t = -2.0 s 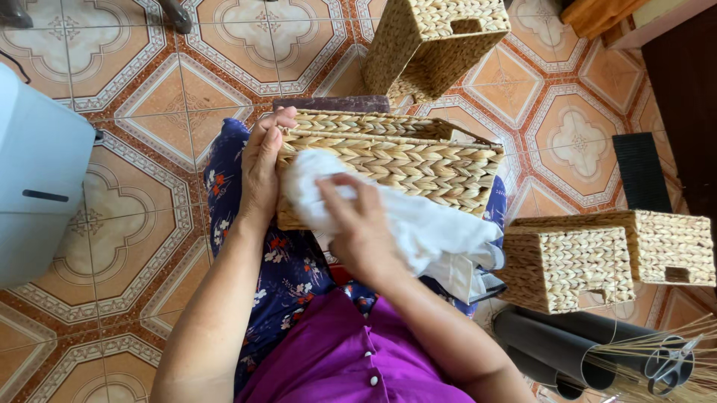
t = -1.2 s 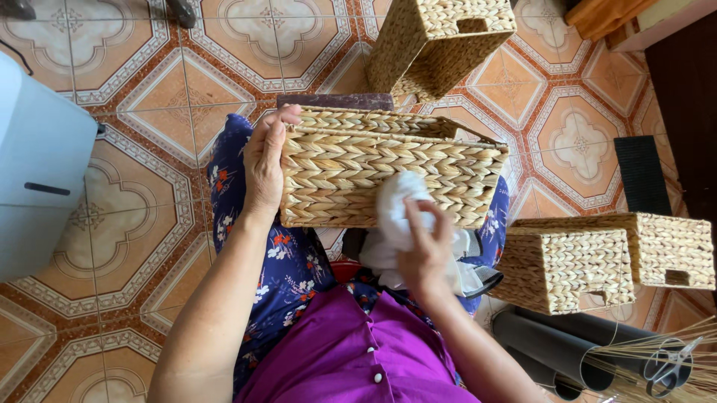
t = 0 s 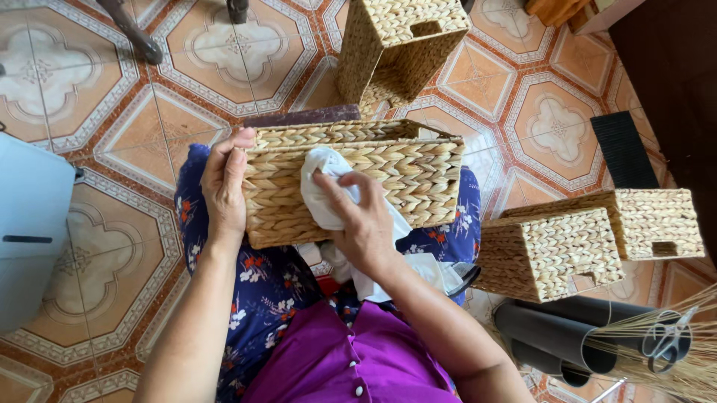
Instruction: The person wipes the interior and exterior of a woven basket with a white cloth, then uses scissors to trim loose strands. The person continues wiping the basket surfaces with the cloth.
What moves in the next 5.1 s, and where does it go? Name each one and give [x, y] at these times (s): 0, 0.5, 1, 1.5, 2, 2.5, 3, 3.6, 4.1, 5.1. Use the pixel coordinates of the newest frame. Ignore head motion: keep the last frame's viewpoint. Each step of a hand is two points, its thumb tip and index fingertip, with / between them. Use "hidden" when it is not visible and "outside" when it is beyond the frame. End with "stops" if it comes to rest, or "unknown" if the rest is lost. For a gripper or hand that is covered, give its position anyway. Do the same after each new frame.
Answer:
white cloth: [358, 218] [425, 230] [329, 231] [426, 233] [289, 238] [383, 239] [302, 219] [427, 227] [290, 222] [283, 241]
right hand: [348, 216]/[331, 177] [444, 200]/[460, 156] [266, 222]/[247, 180] [452, 205]/[465, 173] [291, 252]/[273, 220] [412, 226]/[417, 197] [311, 226]/[299, 189] [455, 183]/[469, 153] [287, 213]/[257, 175] [291, 248]/[265, 218]

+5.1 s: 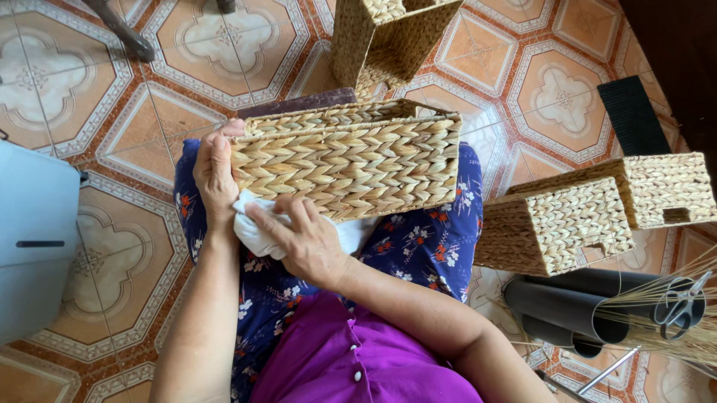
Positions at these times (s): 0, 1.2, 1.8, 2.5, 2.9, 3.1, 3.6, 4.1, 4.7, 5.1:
woven rectangular basket: [345, 162] [319, 162] [360, 149] [344, 150] [341, 151] [339, 151] [345, 156] [345, 156] [350, 165] [350, 165]
white cloth: [280, 229] [439, 249] [439, 249] [439, 249] [439, 249] [439, 249] [439, 249] [439, 249] [452, 249] [425, 247]
black-handled scissors: [682, 306] [682, 306] [604, 270] [474, 210] [457, 198] [453, 198] [578, 203] [568, 220] [557, 236] [557, 236]
left hand: [215, 136]/[237, 134] [221, 138]/[237, 126] [320, 155]/[320, 152] [423, 182]/[415, 176] [423, 180]/[416, 176] [424, 177]/[417, 174] [291, 120]/[289, 120] [211, 128]/[209, 108] [228, 140]/[244, 135] [232, 141]/[246, 138]
right hand: [285, 235]/[255, 206] [684, 325]/[695, 321] unknown

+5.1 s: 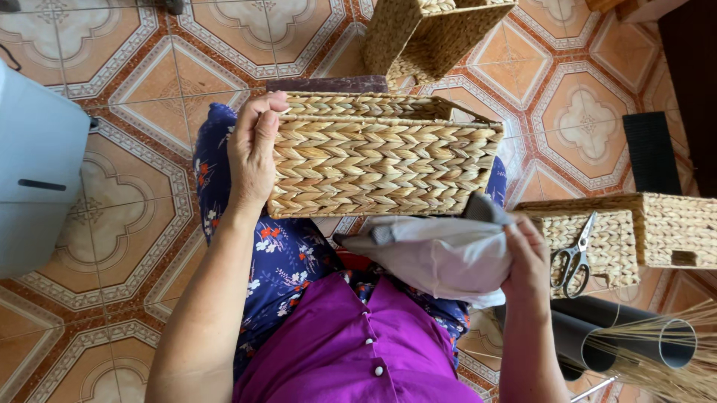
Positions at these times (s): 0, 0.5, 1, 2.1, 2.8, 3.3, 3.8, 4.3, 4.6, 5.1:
woven rectangular basket: [382, 157] [379, 163] [372, 157] [378, 158] [380, 161] [385, 167] [383, 171] [380, 173] [380, 173] [378, 163]
white cloth: [443, 252] [480, 215] [459, 200] [411, 181] [451, 183] [345, 174] [459, 212] [483, 259] [469, 273] [471, 208]
left hand: [268, 114]/[282, 113] [273, 118]/[285, 116] [258, 117]/[280, 118] [258, 115]/[280, 118] [262, 116]/[285, 119] [259, 116]/[282, 119] [270, 127]/[276, 118] [471, 320]/[479, 294] [469, 272]/[469, 251] [264, 128]/[260, 95]
right hand: [508, 227]/[499, 223] [468, 193]/[481, 180] [399, 167]/[414, 149] [382, 182]/[389, 157] [440, 190]/[449, 169] [312, 192]/[295, 159] [486, 183]/[498, 170] [530, 281]/[510, 245] [480, 286]/[474, 253] [471, 190]/[511, 163]

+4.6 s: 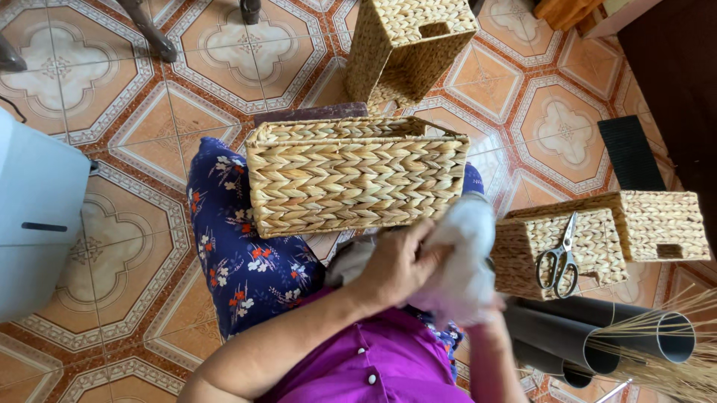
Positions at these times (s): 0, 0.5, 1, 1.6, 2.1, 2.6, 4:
woven rectangular basket: [356, 177] [355, 170] [361, 169] [359, 166] [358, 169] [350, 179] [371, 146]
white cloth: [448, 263] [444, 203] [322, 193] [418, 197] [340, 204] [450, 234] [438, 252]
left hand: [446, 260]/[445, 241] [248, 143]/[243, 116] [243, 143]/[256, 125] [243, 141]/[255, 126] [244, 142]/[252, 127] [418, 140]/[418, 123] [253, 115]/[260, 114]
right hand: [459, 274]/[453, 245] [441, 187]/[473, 159] [290, 210]/[289, 167] [414, 190]/[429, 166] [349, 215]/[352, 186] [492, 222]/[491, 209] [467, 227]/[460, 211]

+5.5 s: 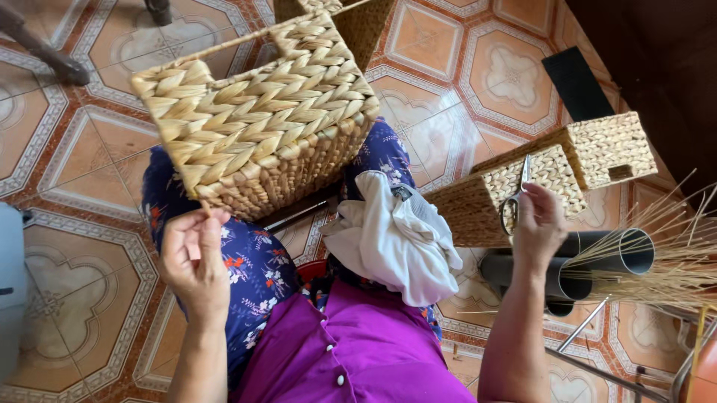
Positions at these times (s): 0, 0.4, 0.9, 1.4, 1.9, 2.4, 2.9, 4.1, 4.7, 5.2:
woven rectangular basket: [260, 118] [272, 122] [270, 131] [271, 135] [272, 132] [265, 133] [265, 135] [272, 119] [270, 114] [304, 153]
black-handled scissors: [521, 196] [522, 198] [523, 203] [527, 197] [395, 210] [285, 223] [247, 225] [551, 212] [544, 197] [520, 216]
left hand: [211, 221]/[210, 216] [225, 221]/[222, 220] [196, 201]/[188, 204] [197, 197]/[192, 196] [199, 209]/[200, 208] [203, 237]/[193, 240] [206, 233]/[197, 238] [166, 150]/[145, 133] [170, 79]/[171, 70] [177, 122]/[191, 147]
right hand: [518, 198]/[522, 188] [505, 217]/[521, 207] [512, 220]/[529, 208] [524, 202]/[537, 188] [421, 230]/[409, 187] [339, 236]/[303, 195] [307, 220]/[263, 198] [543, 218]/[561, 209] [537, 210]/[552, 201] [395, 233]/[398, 192]

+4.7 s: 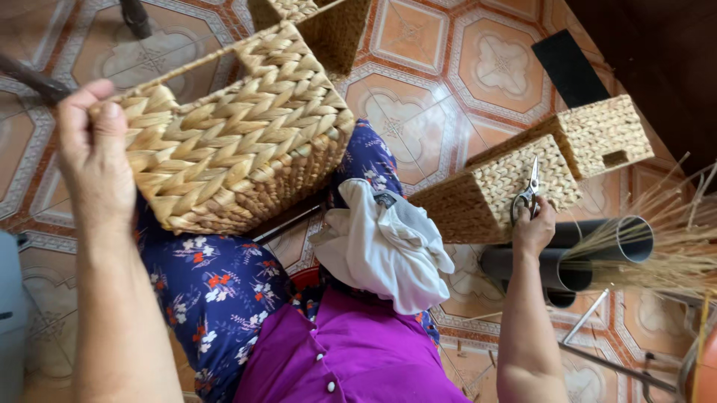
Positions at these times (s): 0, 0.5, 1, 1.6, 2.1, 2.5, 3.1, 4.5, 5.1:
woven rectangular basket: [230, 134] [267, 172] [261, 205] [262, 205] [265, 203] [267, 200] [254, 200] [272, 201] [263, 195]
white cloth: [383, 244] [373, 257] [472, 237] [298, 240] [365, 216] [332, 225] [317, 230] [321, 244] [279, 266]
black-handled scissors: [530, 194] [496, 221] stops
left hand: [117, 108]/[119, 98] [126, 153]/[146, 176] [151, 186]/[159, 211] [149, 187]/[170, 201] [153, 184]/[168, 206] [151, 182]/[172, 198] [141, 190]/[166, 212] [162, 182]/[185, 204] [142, 185]/[171, 197]
right hand: [525, 206]/[539, 197] [373, 245]/[374, 202] [514, 227]/[526, 200] [241, 276]/[192, 250] [367, 181]/[356, 157] [271, 247]/[251, 225] [279, 229]/[256, 193] [319, 238]/[304, 216] [224, 293]/[197, 274]

